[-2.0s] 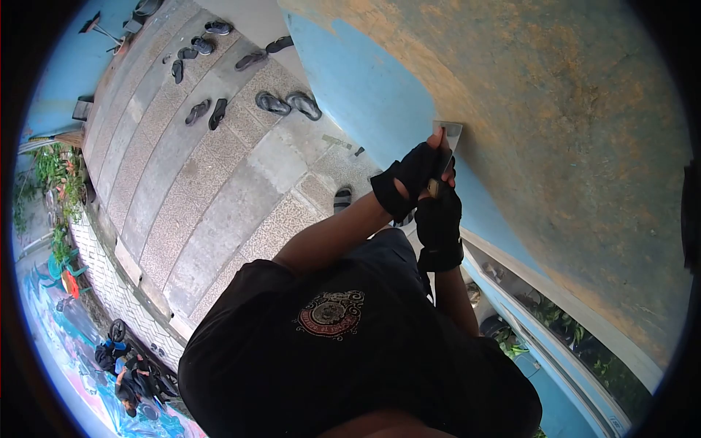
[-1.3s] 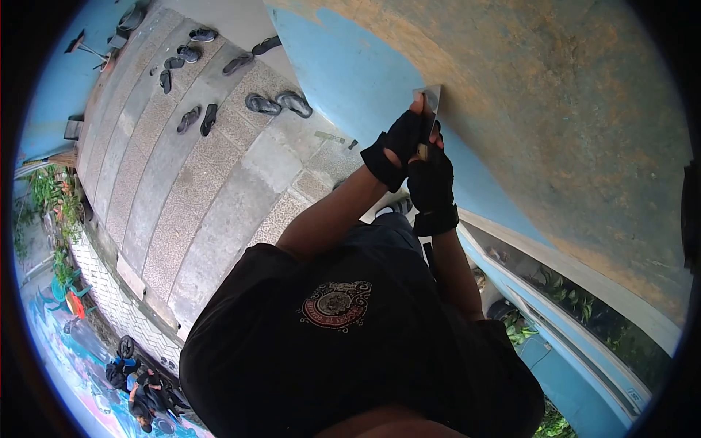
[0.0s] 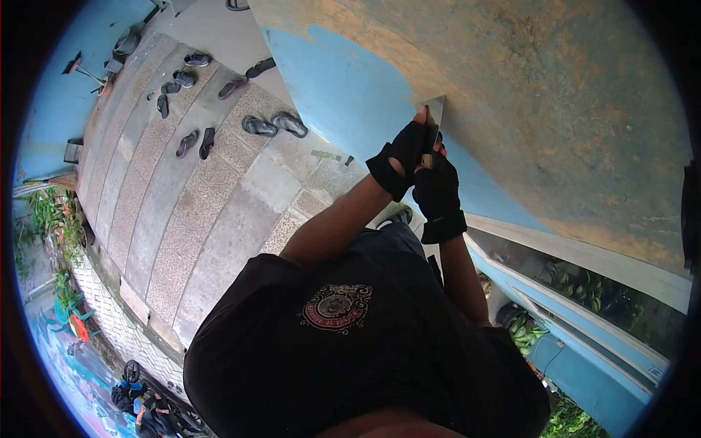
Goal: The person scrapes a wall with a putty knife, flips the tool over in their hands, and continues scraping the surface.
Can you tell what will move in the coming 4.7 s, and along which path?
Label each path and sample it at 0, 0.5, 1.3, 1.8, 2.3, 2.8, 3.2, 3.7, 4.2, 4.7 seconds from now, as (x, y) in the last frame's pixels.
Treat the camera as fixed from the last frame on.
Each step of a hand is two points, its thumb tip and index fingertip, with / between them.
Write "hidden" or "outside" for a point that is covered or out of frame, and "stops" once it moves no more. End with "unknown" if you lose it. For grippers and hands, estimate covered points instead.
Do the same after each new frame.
metal putty knife with wooden handle: (433, 128) (433, 131) (423, 119) (426, 119) (429, 120) (423, 115) (434, 125) (432, 120) (411, 102) (439, 133)
left hand: (418, 106)/(429, 126) (425, 111)/(435, 137) (413, 102)/(426, 121) (415, 98)/(427, 120) (409, 98)/(426, 119) (410, 98)/(429, 118) (416, 99)/(436, 121) (417, 97)/(434, 124) (396, 85)/(418, 101) (381, 140)/(390, 147)
right hand: (415, 165)/(418, 155) (421, 165)/(422, 159) (414, 159)/(415, 153) (412, 157)/(413, 153) (415, 160)/(416, 155) (417, 157)/(417, 148) (421, 159)/(422, 155) (421, 159)/(424, 150) (408, 143)/(409, 139) (428, 158)/(426, 146)

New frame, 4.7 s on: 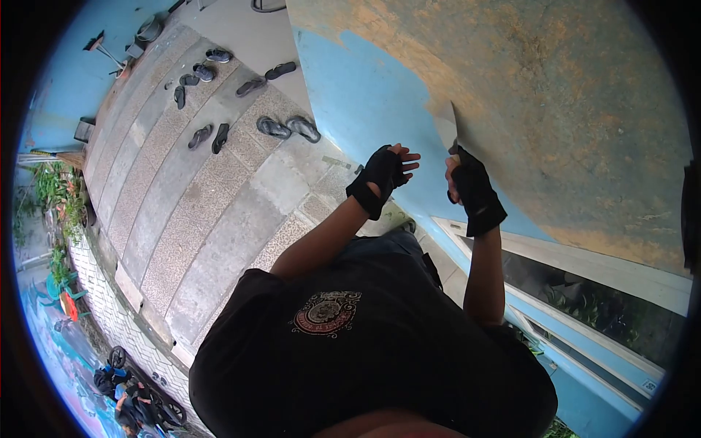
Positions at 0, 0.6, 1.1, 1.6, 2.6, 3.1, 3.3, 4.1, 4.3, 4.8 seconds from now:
metal putty knife with wooden handle: (452, 140) (426, 123) (403, 202) (415, 281) (371, 207) (461, 226) (501, 232) (536, 245) (537, 248) (531, 237)
left hand: (399, 143)/(405, 151) (353, 151)/(360, 153) (375, 202)/(377, 199) (394, 270)/(398, 267) (343, 201)/(352, 198) (460, 209)/(463, 230) (498, 210)/(503, 228) (532, 231)/(536, 252) (534, 232)/(538, 251) (529, 223)/(533, 246)
right hand: (441, 162)/(440, 152) (425, 136)/(429, 144) (398, 215)/(401, 215) (408, 294)/(408, 282) (352, 228)/(357, 214) (446, 250)/(450, 249) (487, 257)/(490, 257) (522, 271)/(526, 258) (523, 272)/(526, 260) (519, 264)/(523, 254)

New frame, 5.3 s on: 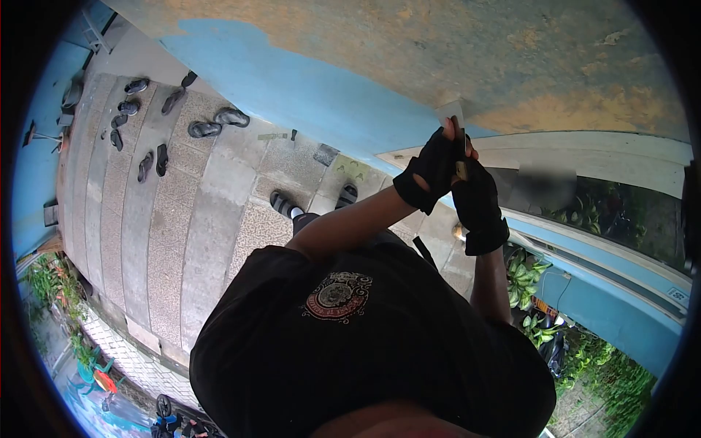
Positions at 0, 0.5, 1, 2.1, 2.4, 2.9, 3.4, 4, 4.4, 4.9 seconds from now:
metal putty knife with wooden handle: (459, 136) (452, 132) (440, 128) (361, 86) (347, 79) (323, 67) (297, 84) (213, 111) (226, 103) (262, 108)
left hand: (445, 120)/(465, 147) (433, 114)/(454, 143) (418, 109)/(436, 129) (342, 71)/(367, 92) (329, 66)/(355, 85) (297, 53)/(323, 67) (253, 81)/(280, 86) (227, 134)/(231, 130) (232, 126)/(234, 112) (254, 136)/(269, 118)
right hand: (455, 179)/(457, 163) (448, 172)/(450, 159) (433, 166)/(436, 150) (370, 130)/(367, 116) (356, 119)/(351, 108) (320, 108)/(319, 89) (293, 114)/(292, 91) (218, 128)/(218, 118) (225, 128)/(223, 125) (263, 130)/(262, 127)

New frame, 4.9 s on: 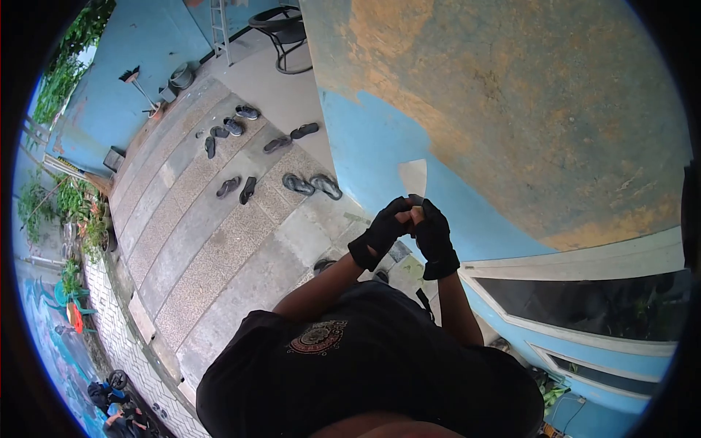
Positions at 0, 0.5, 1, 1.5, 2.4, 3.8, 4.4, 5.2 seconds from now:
metal putty knife with wooden handle: (416, 194) (373, 187) (327, 184) (369, 182) (410, 187) (446, 176) (444, 163) (427, 160)
left hand: (408, 212)/(417, 203) (375, 207)/(386, 198) (337, 190)/(336, 195) (378, 195)/(374, 193) (401, 192)/(411, 197) (331, 125)/(350, 121) (339, 139)/(365, 122) (428, 172)/(429, 143)
right hand: (412, 210)/(409, 208) (366, 203)/(373, 197) (316, 207)/(327, 186) (351, 224)/(368, 199) (429, 224)/(423, 193) (452, 190)/(451, 179) (457, 181)/(457, 170) (437, 185)/(456, 165)

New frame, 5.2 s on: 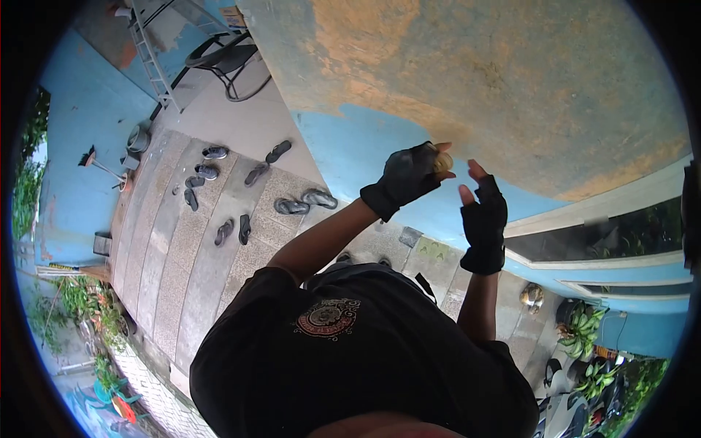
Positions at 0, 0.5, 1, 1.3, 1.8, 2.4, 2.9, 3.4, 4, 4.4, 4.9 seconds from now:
metal putty knife with wooden handle: (442, 163) (304, 94) (304, 87) (278, 82) (305, 122) (294, 158) (309, 110) (338, 129) (421, 146) (451, 158) (494, 179)
left hand: (446, 174)/(440, 146) (292, 67)/(297, 72) (302, 72)/(305, 78) (270, 83)/(279, 83) (263, 104)/(287, 109) (274, 171)/(288, 165) (298, 116)/(301, 115) (324, 131)/(327, 127) (409, 148)/(411, 140) (436, 159)/(438, 155) (486, 178)/(490, 170)
right hand: (461, 187)/(473, 162) (462, 194)/(475, 173) (389, 156)/(416, 137) (381, 162)/(406, 147) (344, 155)/(351, 152) (316, 157)/(322, 134) (385, 167)/(401, 136) (421, 209)/(439, 187) (516, 238)/(515, 209) (539, 243)/(524, 210) (533, 239)/(511, 210)

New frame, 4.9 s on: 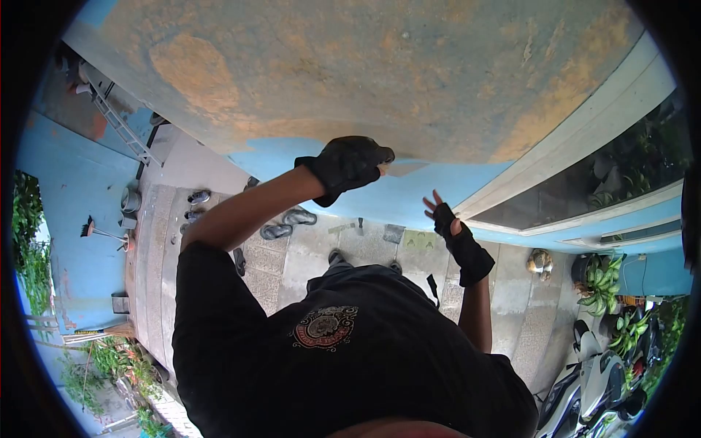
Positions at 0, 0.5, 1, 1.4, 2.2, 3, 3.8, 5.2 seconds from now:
metal putty knife with wooden handle: (392, 168) (441, 170) (438, 208) (390, 206) (338, 214) (352, 155) (349, 163) (349, 164)
left hand: (380, 170)/(386, 159) (429, 188)/(432, 183) (430, 224)/(430, 213) (362, 235)/(364, 214) (317, 195)/(329, 205) (333, 146)/(352, 150) (331, 156)/(354, 164) (330, 153)/(350, 166)
right hand: (458, 221)/(436, 192) (457, 232)/(437, 180) (423, 210)/(414, 194) (389, 197)/(382, 187) (331, 228)/(335, 232) (360, 182)/(361, 181) (359, 186)/(357, 184) (357, 189)/(355, 183)

